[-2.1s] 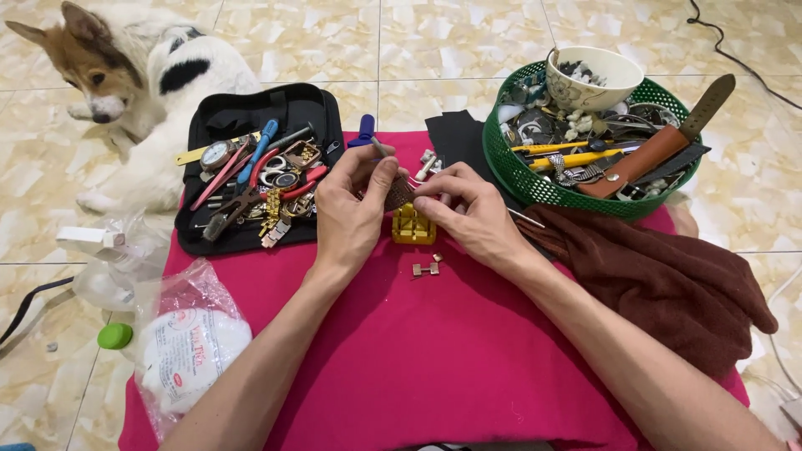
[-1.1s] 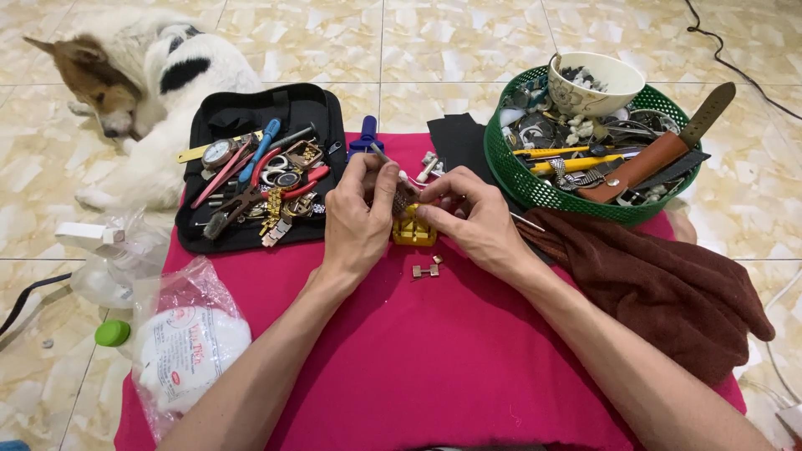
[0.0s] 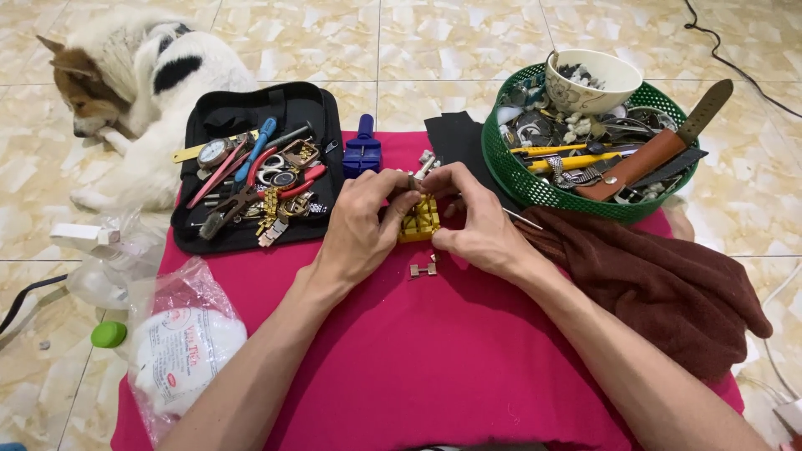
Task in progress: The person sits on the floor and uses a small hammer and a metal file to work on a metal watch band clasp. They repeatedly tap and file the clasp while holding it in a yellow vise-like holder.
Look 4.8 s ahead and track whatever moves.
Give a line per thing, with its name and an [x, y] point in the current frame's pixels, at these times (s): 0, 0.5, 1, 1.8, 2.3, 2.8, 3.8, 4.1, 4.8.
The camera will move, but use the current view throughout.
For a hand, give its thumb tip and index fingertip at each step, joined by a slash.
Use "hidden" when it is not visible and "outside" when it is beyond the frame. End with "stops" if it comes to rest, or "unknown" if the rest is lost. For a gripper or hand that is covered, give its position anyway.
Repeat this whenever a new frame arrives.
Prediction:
small metal hammer: [515, 214] [515, 214] [458, 188] [467, 181] [466, 181] [472, 174] [468, 187] [467, 186] [477, 171]
left hand: [417, 195]/[413, 190] [419, 197]/[414, 194] [422, 194]/[422, 189] [420, 196]/[423, 195] [421, 196]/[420, 197] [420, 198]/[423, 200] [425, 197]/[424, 195] [432, 197]/[432, 190] [428, 194]/[422, 210]
right hand: [439, 238]/[424, 186] [447, 232]/[423, 179] [467, 195]/[460, 184] [485, 192]/[476, 185] [493, 191]/[482, 191] [500, 186]/[490, 188] [497, 191]/[497, 218] [497, 191]/[497, 218] [514, 185]/[503, 203]

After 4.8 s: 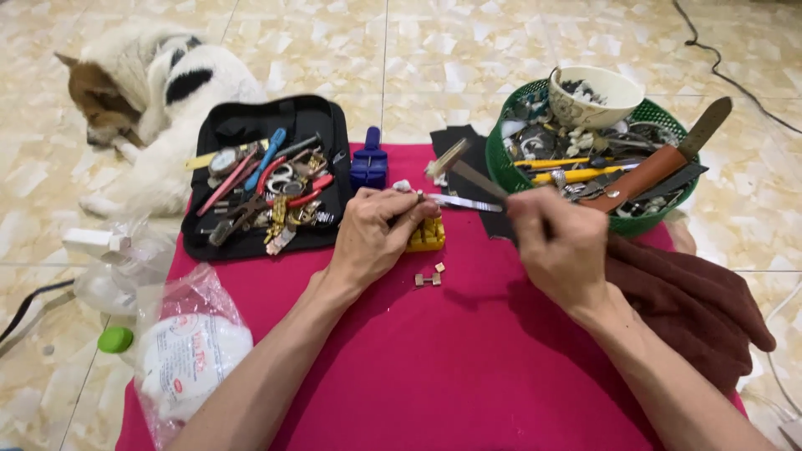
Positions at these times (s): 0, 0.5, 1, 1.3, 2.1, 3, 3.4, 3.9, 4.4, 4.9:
small metal hammer: [484, 183] [475, 189] [475, 197] [477, 193] [473, 190] [467, 196] [472, 189] [474, 188] [478, 177] [481, 176]
left hand: [434, 204]/[428, 220] [431, 204]/[430, 217] [432, 205]/[433, 205] [430, 204]/[432, 198] [431, 207]/[427, 216] [434, 203]/[432, 205] [432, 206]/[433, 201] [434, 205]/[437, 194] [433, 206]/[437, 200] [431, 206]/[431, 205]
right hand: [518, 197]/[508, 214] [509, 198]/[497, 208] [499, 209]/[490, 201] [512, 207]/[500, 208] [508, 202]/[499, 211] [501, 211]/[487, 207] [507, 207]/[489, 198] [503, 195]/[493, 203] [509, 184]/[500, 197] [513, 185]/[503, 198]

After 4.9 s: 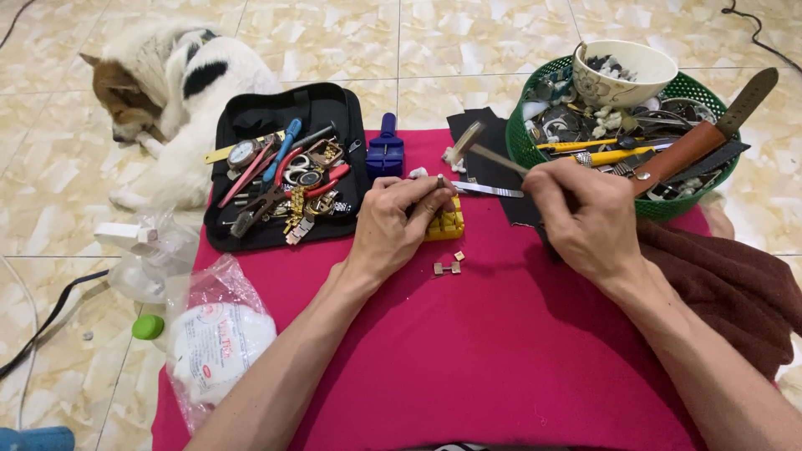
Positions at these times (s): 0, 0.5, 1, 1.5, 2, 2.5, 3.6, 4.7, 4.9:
small metal hammer: [501, 160] [490, 177] [513, 153] [508, 152] [506, 153] [513, 151] [486, 183] [499, 169] [498, 167]
right hand: [535, 168]/[524, 183] [523, 179]/[514, 194] [545, 162]/[538, 175] [542, 172]/[532, 176] [541, 167]/[530, 172] [546, 166]/[533, 173] [515, 193]/[503, 188] [534, 179]/[524, 187] [532, 185]/[524, 186]

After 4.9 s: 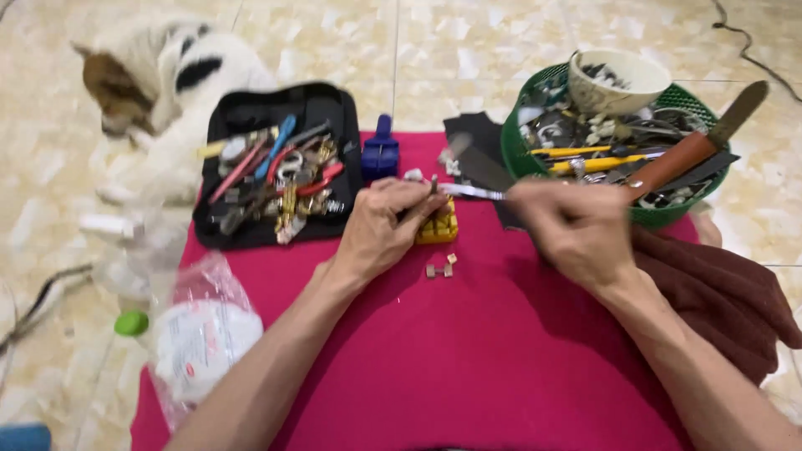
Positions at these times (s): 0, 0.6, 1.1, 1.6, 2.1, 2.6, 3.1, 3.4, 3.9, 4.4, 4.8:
small metal hammer: [489, 175] [477, 189] [496, 158] [477, 190] [464, 207] [464, 195] [488, 167] [466, 193] [475, 176] [472, 200] [517, 232]
thin steel pin punch: [434, 185] [435, 194] [429, 189] [431, 191] [426, 190] [426, 191] [425, 192] [425, 191] [424, 189] [394, 160] [377, 153]
left hand: [441, 201]/[445, 199] [442, 201]/[444, 204] [437, 205]/[441, 209] [440, 205]/[436, 215] [435, 205]/[437, 208] [442, 200]/[448, 193] [436, 202]/[442, 198] [433, 200]/[441, 197] [436, 200]/[438, 198] [412, 165]/[414, 172] [393, 157]/[402, 159]
right hand: [521, 194]/[513, 195] [510, 203]/[501, 205] [522, 184]/[514, 185] [504, 202]/[496, 200] [497, 210]/[482, 206] [497, 203]/[485, 200] [520, 182]/[507, 179] [505, 202]/[496, 203] [496, 194]/[491, 188] [482, 209]/[480, 198] [420, 206]/[419, 201]

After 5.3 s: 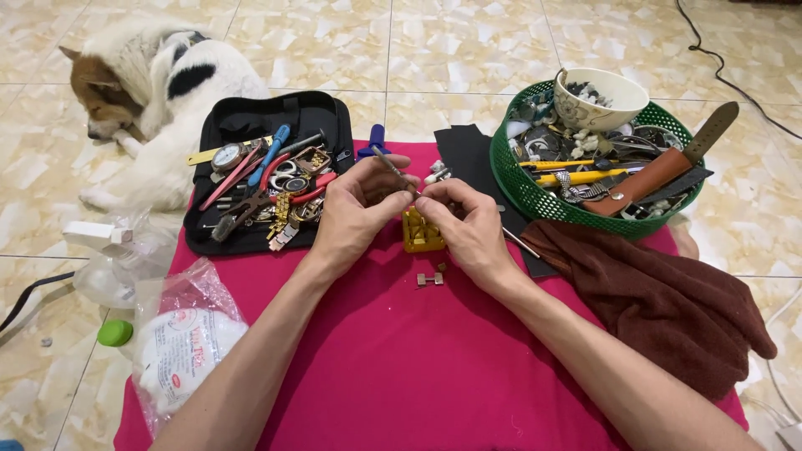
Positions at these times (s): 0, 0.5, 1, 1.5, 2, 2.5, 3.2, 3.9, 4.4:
metal link watch band: [399, 198] [392, 204] [392, 205] [391, 207] [393, 209] [398, 206] [395, 209] [388, 211] [411, 210]
thin steel pin punch: [390, 167] [381, 161] [383, 162] [380, 159] [383, 161] [386, 162] [389, 160] [376, 153] [405, 178]
left hand: [412, 197]/[411, 160] [401, 175]/[400, 163] [403, 176]/[401, 163] [399, 166]/[409, 172] [404, 172]/[411, 180] [403, 172]/[410, 182] [400, 170]/[413, 170] [393, 162]/[399, 160] [417, 190]/[414, 183]
right hand: [421, 201]/[418, 200] [429, 211]/[427, 212] [445, 244]/[448, 246] [414, 194]/[413, 195] [411, 196]/[413, 197] [427, 242]/[446, 244] [410, 197]/[409, 196] [409, 197]/[408, 195] [427, 197]/[420, 184]

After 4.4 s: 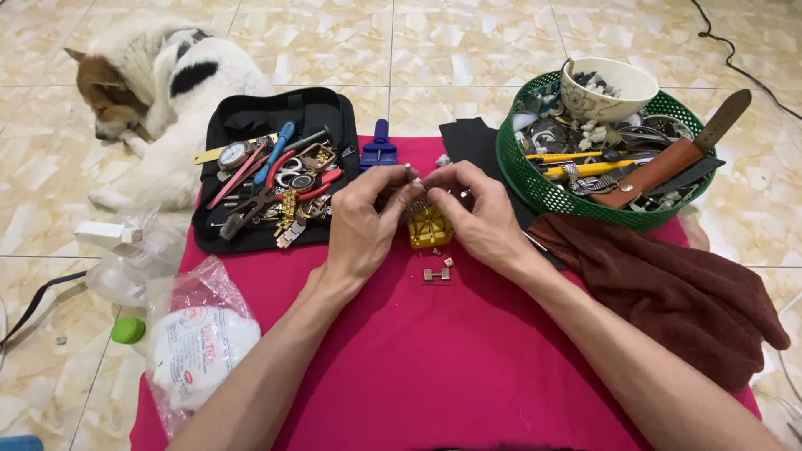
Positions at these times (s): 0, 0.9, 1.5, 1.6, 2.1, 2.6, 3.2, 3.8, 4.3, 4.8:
metal link watch band: [416, 205] [407, 212] [408, 211] [408, 211] [407, 211] [411, 209] [415, 208] [415, 206] [426, 207] [432, 213]
thin steel pin punch: [410, 173] [369, 144] [377, 145] [375, 147] [385, 155] [404, 170] [392, 166] [389, 163] [404, 194] [413, 204]
left hand: [422, 185]/[419, 178] [382, 151]/[384, 143] [385, 153]/[392, 146] [385, 157]/[387, 144] [378, 153]/[381, 144] [409, 172]/[396, 152] [400, 168]/[417, 168] [395, 167]/[417, 167] [414, 194]/[429, 181] [418, 216]/[436, 190]
right hand: [432, 192]/[425, 179] [440, 200]/[434, 191] [439, 201]/[433, 188] [438, 202]/[432, 189] [437, 203]/[430, 189] [438, 202]/[429, 188] [438, 202]/[430, 187] [437, 201]/[429, 188] [442, 201]/[436, 190] [452, 210]/[447, 200]

